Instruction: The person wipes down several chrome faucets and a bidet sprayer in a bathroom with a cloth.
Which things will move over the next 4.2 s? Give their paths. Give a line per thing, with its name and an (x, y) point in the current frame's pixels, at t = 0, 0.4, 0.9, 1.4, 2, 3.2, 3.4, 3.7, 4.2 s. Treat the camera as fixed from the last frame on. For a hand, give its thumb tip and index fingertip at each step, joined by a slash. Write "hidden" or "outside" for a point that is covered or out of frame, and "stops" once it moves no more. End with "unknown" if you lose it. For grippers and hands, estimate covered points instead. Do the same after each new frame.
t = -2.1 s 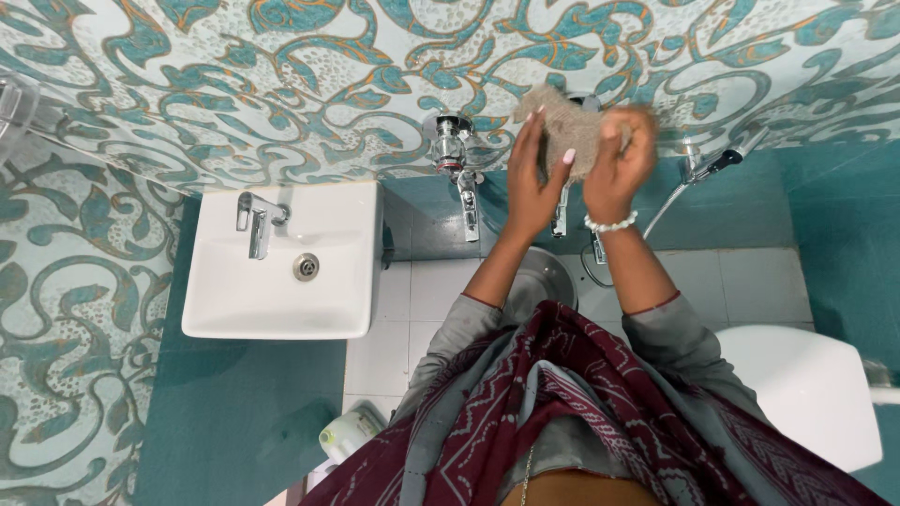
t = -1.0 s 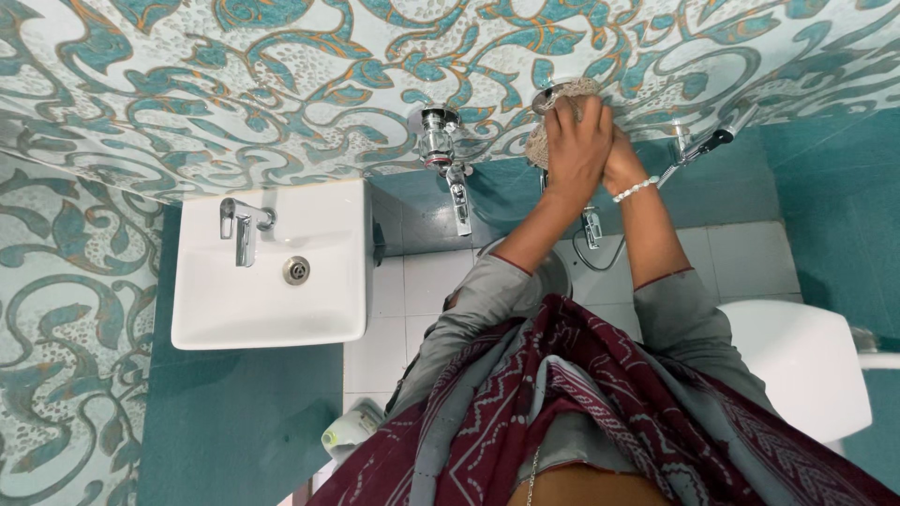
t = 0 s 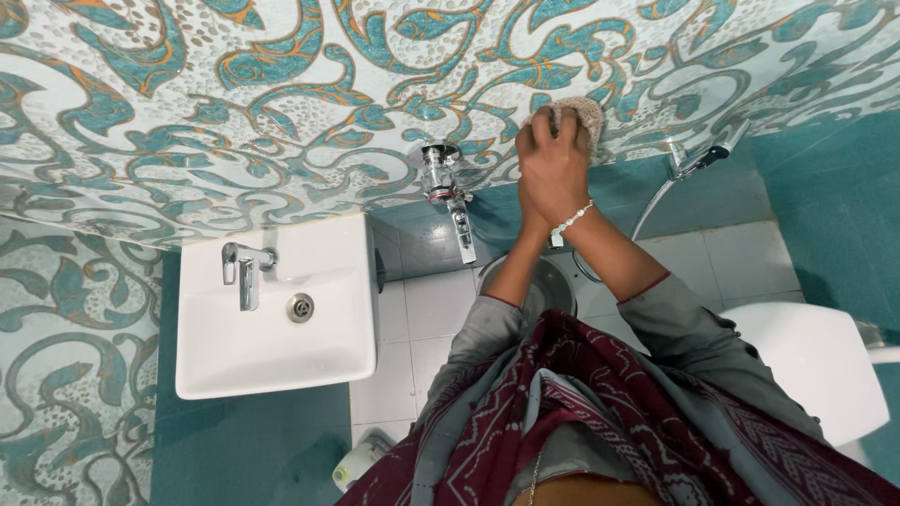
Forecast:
beige woven cleaning cloth: (577, 122) (553, 128) (553, 136) (564, 172) (604, 132) (526, 137) (528, 134) (539, 126) (565, 196)
left hand: (569, 161)/(552, 143) (555, 164)/(540, 149) (557, 209)/(526, 172) (564, 225)/(551, 187) (545, 249)/(541, 221) (521, 262)/(525, 237) (519, 259)/(522, 236) (528, 246)/(528, 226) (474, 250)/(474, 234)
right hand: (528, 150)/(532, 127) (528, 147)/(571, 110) (528, 160)/(581, 131) (565, 190)/(586, 157) (633, 129)/(606, 117) (533, 131)/(550, 111) (530, 111)/(558, 97) (562, 91)/(552, 90) (590, 181)/(555, 161)

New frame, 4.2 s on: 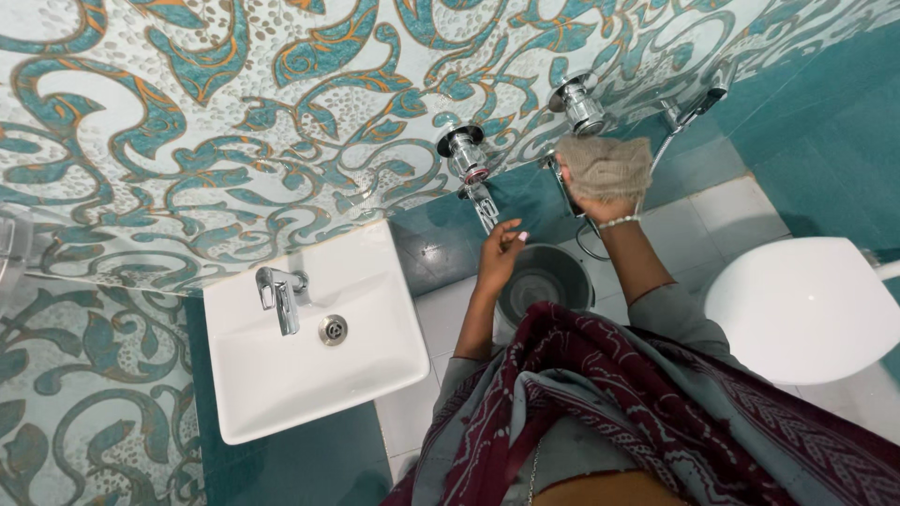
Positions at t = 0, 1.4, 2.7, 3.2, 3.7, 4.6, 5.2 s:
beige woven cleaning cloth: (606, 167) (573, 103) (572, 119) (591, 102) (626, 184) (575, 103) (569, 104)
left hand: (526, 233)/(521, 219) (530, 249)/(525, 233) (539, 256)/(534, 242) (552, 258)/(548, 243) (528, 260)/(526, 247) (524, 267)/(524, 255) (526, 275)/(525, 262)
right hand: (630, 149)/(592, 135) (572, 126)/(563, 102) (573, 107)/(605, 99) (597, 80)/(593, 79) (640, 153)/(590, 165) (566, 133)/(555, 104) (565, 96)/(588, 91)

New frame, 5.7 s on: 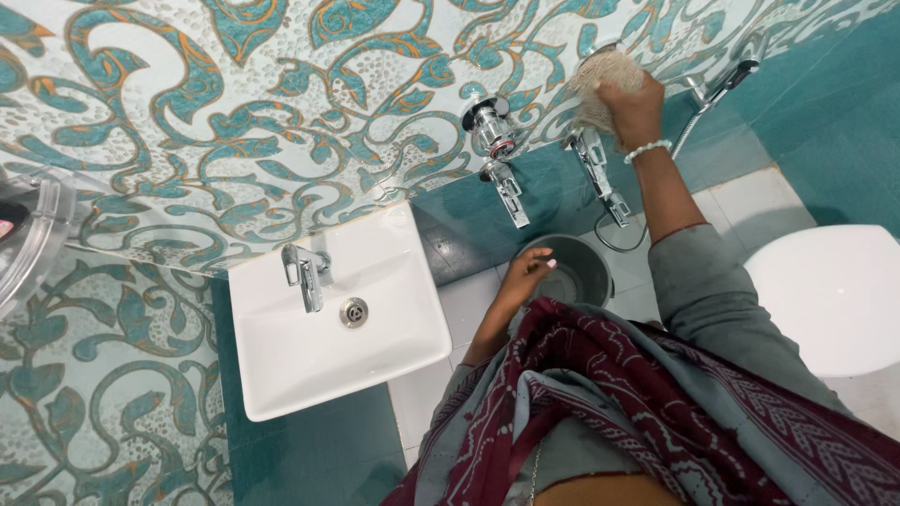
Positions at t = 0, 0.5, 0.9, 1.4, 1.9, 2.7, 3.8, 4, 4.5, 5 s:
beige woven cleaning cloth: (605, 86) (623, 103) (739, 68) (583, 91) (623, 87) (601, 196) (648, 181) (753, 66) (622, 98) (603, 134)
left hand: (553, 262)/(549, 250) (573, 262)/(571, 249) (549, 257)/(545, 245) (560, 264)/(557, 251) (556, 262)/(554, 245) (572, 218)/(577, 210) (567, 202)/(549, 189) (549, 200)/(542, 195) (549, 207)/(548, 201) (537, 221)/(537, 215)
right hand: (598, 84)/(608, 69) (631, 120)/(644, 92) (733, 70)/(758, 54) (588, 89)/(614, 78) (632, 60)/(624, 71) (628, 184)/(611, 170) (689, 173)/(681, 166) (730, 105)/(725, 66) (597, 127)/(625, 90) (631, 85)/(636, 91)

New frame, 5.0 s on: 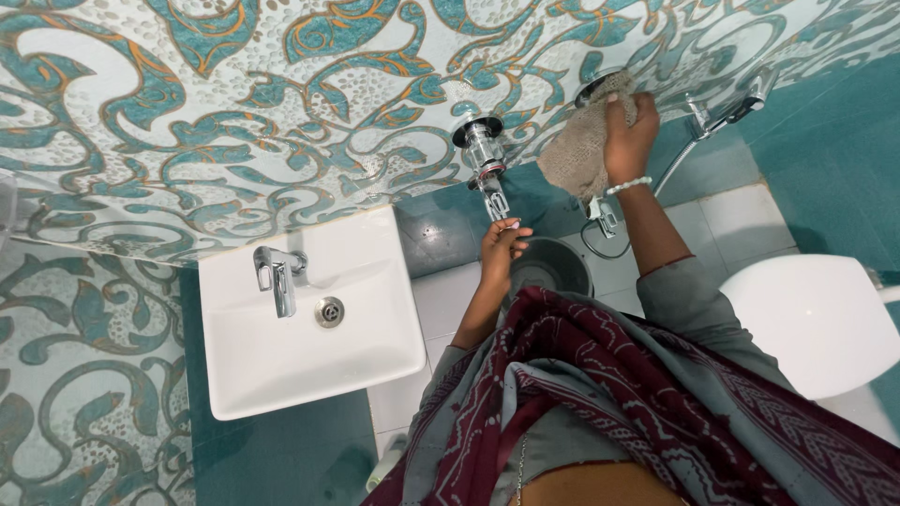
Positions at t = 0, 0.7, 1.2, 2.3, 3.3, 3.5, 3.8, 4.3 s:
beige woven cleaning cloth: (584, 145) (584, 139) (559, 130) (563, 131) (559, 137) (558, 147) (597, 227) (568, 110)
left hand: (516, 228)/(516, 222) (504, 234)/(504, 228) (506, 238)/(508, 232) stops
right hand: (613, 98)/(618, 103) (594, 85)/(587, 88) (559, 92)/(585, 79) (577, 80)/(566, 80) (582, 114)/(563, 108) (561, 149)/(556, 150) (612, 174)/(602, 179) (563, 124)/(580, 111)

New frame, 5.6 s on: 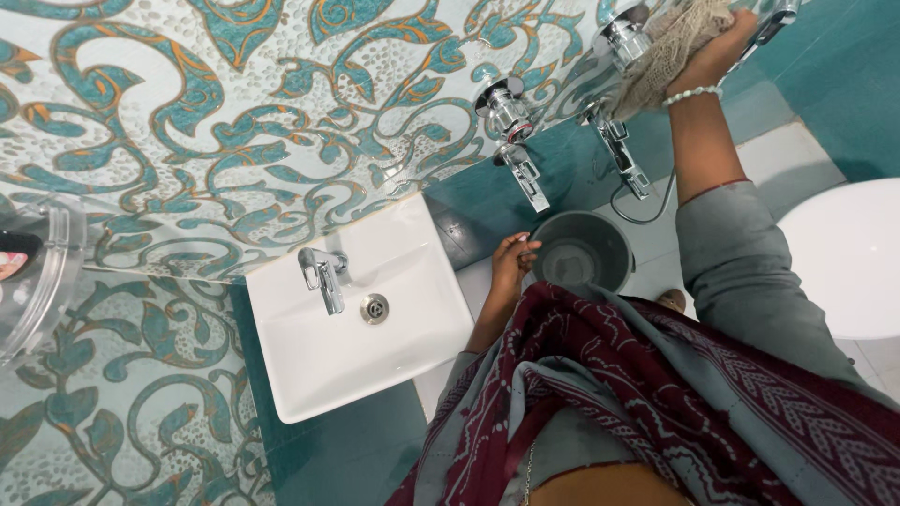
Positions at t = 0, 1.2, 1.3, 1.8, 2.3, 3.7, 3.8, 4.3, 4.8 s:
beige woven cleaning cloth: (672, 53) (669, 81) (670, 84) (658, 144) (718, 40) (626, 147) (627, 173) (686, 100) (666, 57)
left hand: (522, 237)/(525, 234) (561, 233)/(564, 229) (559, 234)/(562, 229) (564, 238)/(567, 237) (552, 238)/(554, 235) (591, 228)/(593, 226) (598, 223)/(600, 219) (615, 125)/(613, 114) (716, 83)/(721, 57)
right hand: (741, 7)/(708, 1) (698, 31)/(706, 41) (707, 35)/(694, 34) (673, 125)/(658, 124) (702, 50)/(726, 29) (625, 122)/(636, 117) (617, 154)/(622, 144) (719, 79)/(745, 32) (671, 88)/(679, 74)

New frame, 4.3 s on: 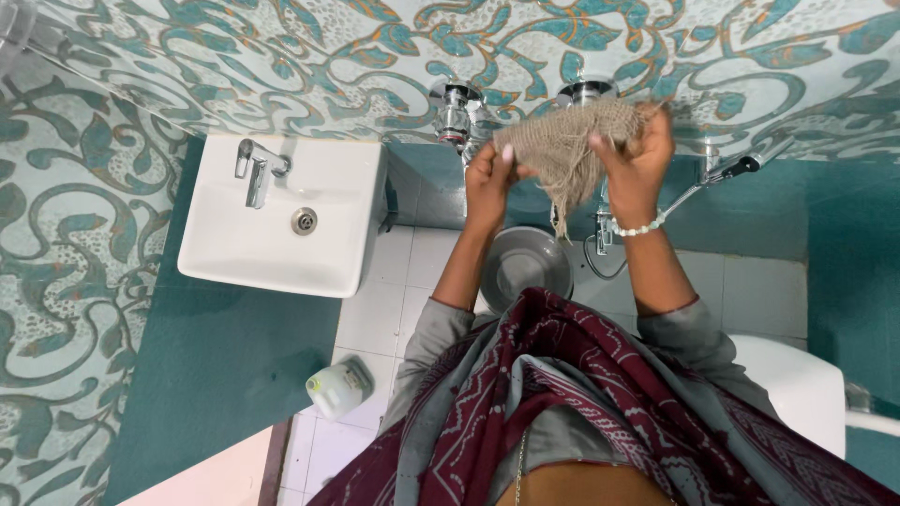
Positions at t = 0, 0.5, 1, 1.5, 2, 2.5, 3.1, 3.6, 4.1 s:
beige woven cleaning cloth: (570, 148) (582, 100) (583, 116) (562, 216) (569, 173) (558, 183) (575, 164) (571, 171) (560, 164)
left hand: (509, 147)/(517, 137) (609, 142)/(619, 118) (583, 145)/(621, 111) (541, 232)/(549, 192) (556, 200)/(564, 163) (544, 204)/(561, 159) (553, 197)/(557, 184) (568, 203)/(557, 177) (581, 170)/(559, 135)
right hand: (589, 137)/(626, 101) (586, 132)/(601, 122) (608, 151)/(598, 156) (588, 211)/(587, 216) (585, 177)/(578, 161) (552, 191)/(567, 150) (558, 201)/(562, 175) (554, 224)/(559, 185) (547, 173)/(560, 151)

